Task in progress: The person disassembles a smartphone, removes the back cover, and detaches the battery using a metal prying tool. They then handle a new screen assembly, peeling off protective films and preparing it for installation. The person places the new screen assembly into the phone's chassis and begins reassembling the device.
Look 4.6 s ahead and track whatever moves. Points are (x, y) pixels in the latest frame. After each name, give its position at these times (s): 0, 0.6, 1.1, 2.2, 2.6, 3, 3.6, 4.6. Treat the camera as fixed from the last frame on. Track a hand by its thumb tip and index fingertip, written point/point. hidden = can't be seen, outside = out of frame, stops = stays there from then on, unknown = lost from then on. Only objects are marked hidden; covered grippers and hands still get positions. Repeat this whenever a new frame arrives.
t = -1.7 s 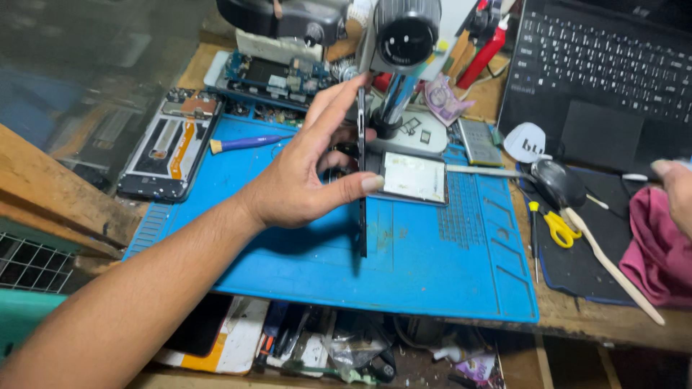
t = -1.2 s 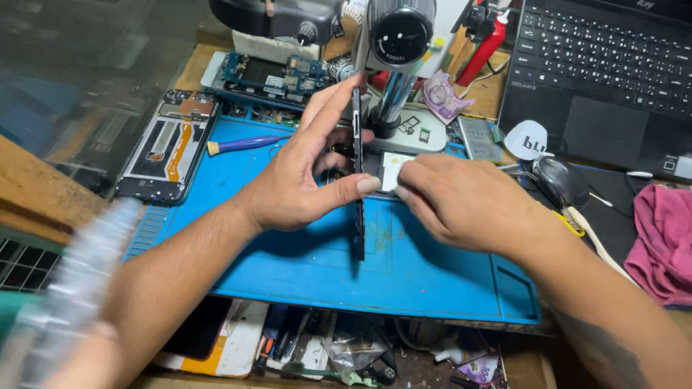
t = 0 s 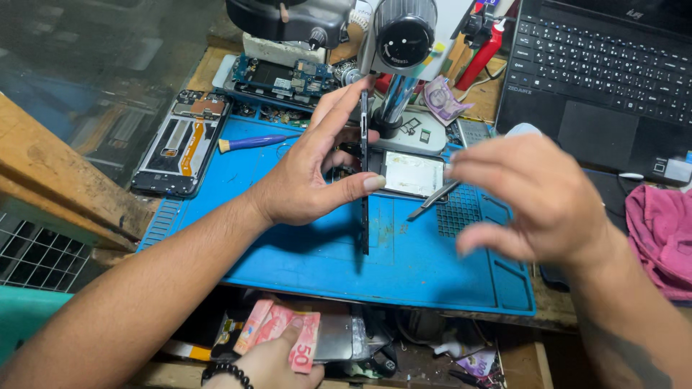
metal utility knife: (435, 198) (445, 205) (415, 216) stops
right hand: (452, 249)/(457, 174) (434, 221)/(427, 207) (387, 217)/(393, 208) (384, 220)/(394, 213) (384, 224)/(394, 217) stops

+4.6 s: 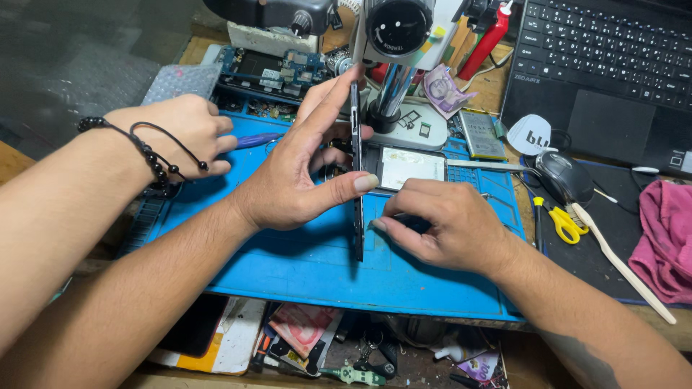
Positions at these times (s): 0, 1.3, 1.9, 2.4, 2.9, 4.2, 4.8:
black phone chassis: (357, 170) (353, 163) (351, 161) (351, 161) (349, 162) (335, 205) (337, 202)
metal utility knife: (411, 221) (424, 210) (425, 209) (424, 210) (430, 219) (431, 211) (428, 211)
left hand: (370, 185)/(357, 68) (366, 177)/(351, 64) (363, 172)/(348, 66) (364, 172)/(348, 67) (364, 172)/(347, 69) (352, 272)/(342, 186) (351, 273)/(347, 191)
right hand: (381, 228)/(393, 220) (378, 224)/(379, 212) (375, 219)/(380, 208) (375, 221)/(380, 210) (379, 237)/(376, 221) (374, 222)/(380, 212) (367, 222)/(371, 214)

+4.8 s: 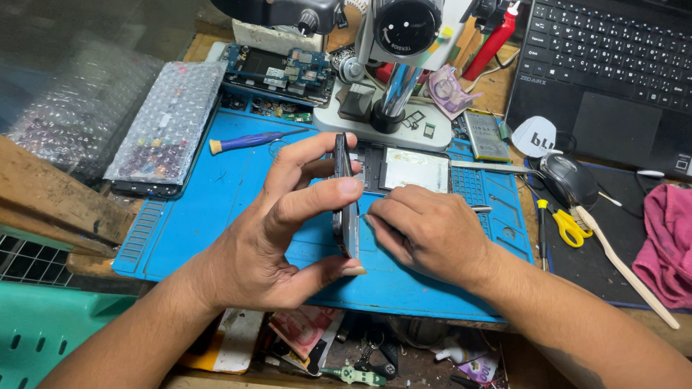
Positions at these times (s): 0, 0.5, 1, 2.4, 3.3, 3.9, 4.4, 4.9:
black phone chassis: (345, 202) (341, 203) (345, 204) (336, 234) (333, 194) (333, 195) (331, 198) (349, 238)
metal utility knife: (432, 213) (437, 227) (436, 217) hidden (428, 205) (428, 206) (430, 210) (433, 224)
left hand: (357, 273)/(356, 192) (356, 270)/(351, 192) (357, 277)/(347, 206) (352, 287)/(340, 259) (342, 247)/(334, 204) (341, 243)/(335, 209) (345, 244)/(336, 213) (350, 270)/(357, 284)
right hand: (372, 223)/(376, 215) (373, 244)/(375, 235) (380, 235)/(384, 226) (382, 274)/(377, 262) (369, 213)/(371, 201) (370, 214)/(373, 203) (369, 225)/(369, 210) (374, 244)/(375, 233)

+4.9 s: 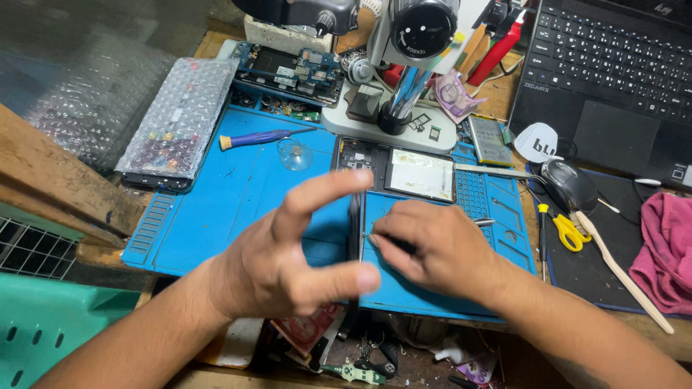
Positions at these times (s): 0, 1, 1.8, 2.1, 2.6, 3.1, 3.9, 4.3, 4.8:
black phone chassis: (356, 240) (354, 282) (353, 281) (355, 281) (347, 278) (348, 279) (350, 276) (350, 276) (355, 282)
left hand: (355, 271)/(366, 283) (343, 304)/(354, 328) (356, 321)/(357, 346) (356, 352)/(356, 350) (351, 311)/(338, 341) (352, 309)/(342, 346) (349, 330)/(352, 354) (356, 357)/(359, 355) (353, 371)/(359, 335)

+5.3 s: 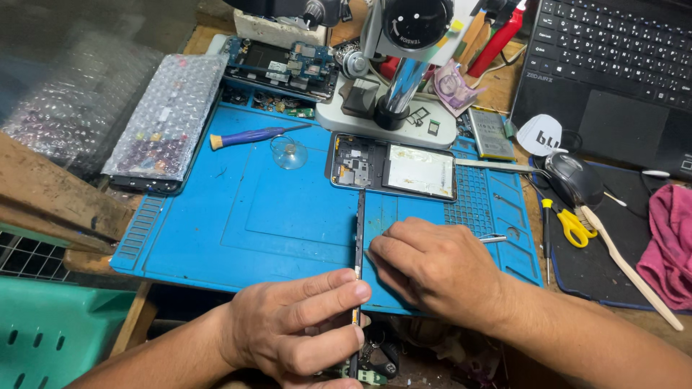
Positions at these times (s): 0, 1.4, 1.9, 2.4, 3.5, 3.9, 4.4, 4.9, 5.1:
black phone chassis: (358, 281) (265, 219) (278, 217) (280, 221) (291, 220) (294, 218) (297, 219) (293, 214) (300, 219)
metal utility knife: (443, 245) (532, 248) stops
red fifty banknote: hidden hidden hidden hidden (509, 310) hidden hidden hidden (479, 90)
purple crumpled banknote: (457, 86) (457, 86) (457, 86) (457, 86) (457, 86) (443, 76) (480, 66) (470, 91) (464, 105)
left hand: (362, 370)/(369, 361) (309, 279)/(194, 321) (320, 267)/(233, 289) (322, 272)/(242, 294) (328, 269)/(253, 299) (328, 279)/(263, 298) (319, 276)/(266, 302) (318, 275)/(281, 301) (323, 274)/(309, 333)
right hand: (375, 267)/(377, 252) (345, 369)/(299, 341) (321, 337)/(282, 313) (353, 349)/(327, 321) (517, 300)/(462, 266) (445, 91)/(463, 78) (491, 64)/(492, 57) (466, 85)/(491, 64) (483, 68)/(513, 33)

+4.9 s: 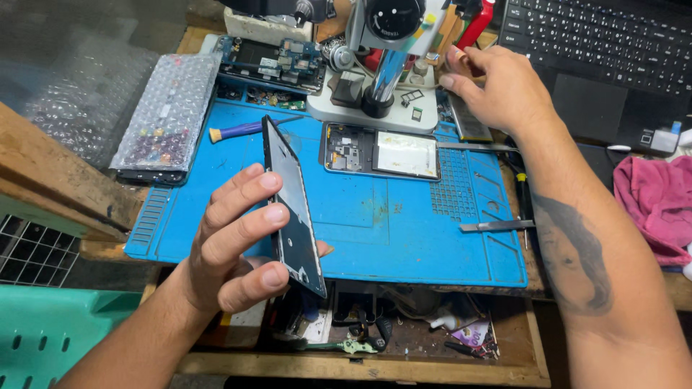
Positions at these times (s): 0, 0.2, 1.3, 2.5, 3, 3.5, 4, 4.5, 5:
black phone chassis: (292, 207) (299, 212) (337, 282) (355, 217) (383, 235) stops
bubble wrap sleeve: (169, 113) (169, 113) (167, 114) (586, 44) (635, 33) (646, 28) outside hidden hidden
new phone screen assembly: hidden hidden hidden (549, 53) (600, 46) (591, 63) (687, 49) outside (602, 88)
left hand: (319, 255)/(291, 266) (324, 254)/(317, 292) (333, 303)/(352, 333) (423, 258)/(448, 171) (585, 37)/outside unknown
right hand: (445, 81)/(468, 61) (459, 63)/(484, 31) (188, 91)/(207, 70) (559, 76)/(555, 57) (626, 59)/(580, 51) (631, 62)/(597, 50) outside/(688, 72) outside outside/(631, 36)

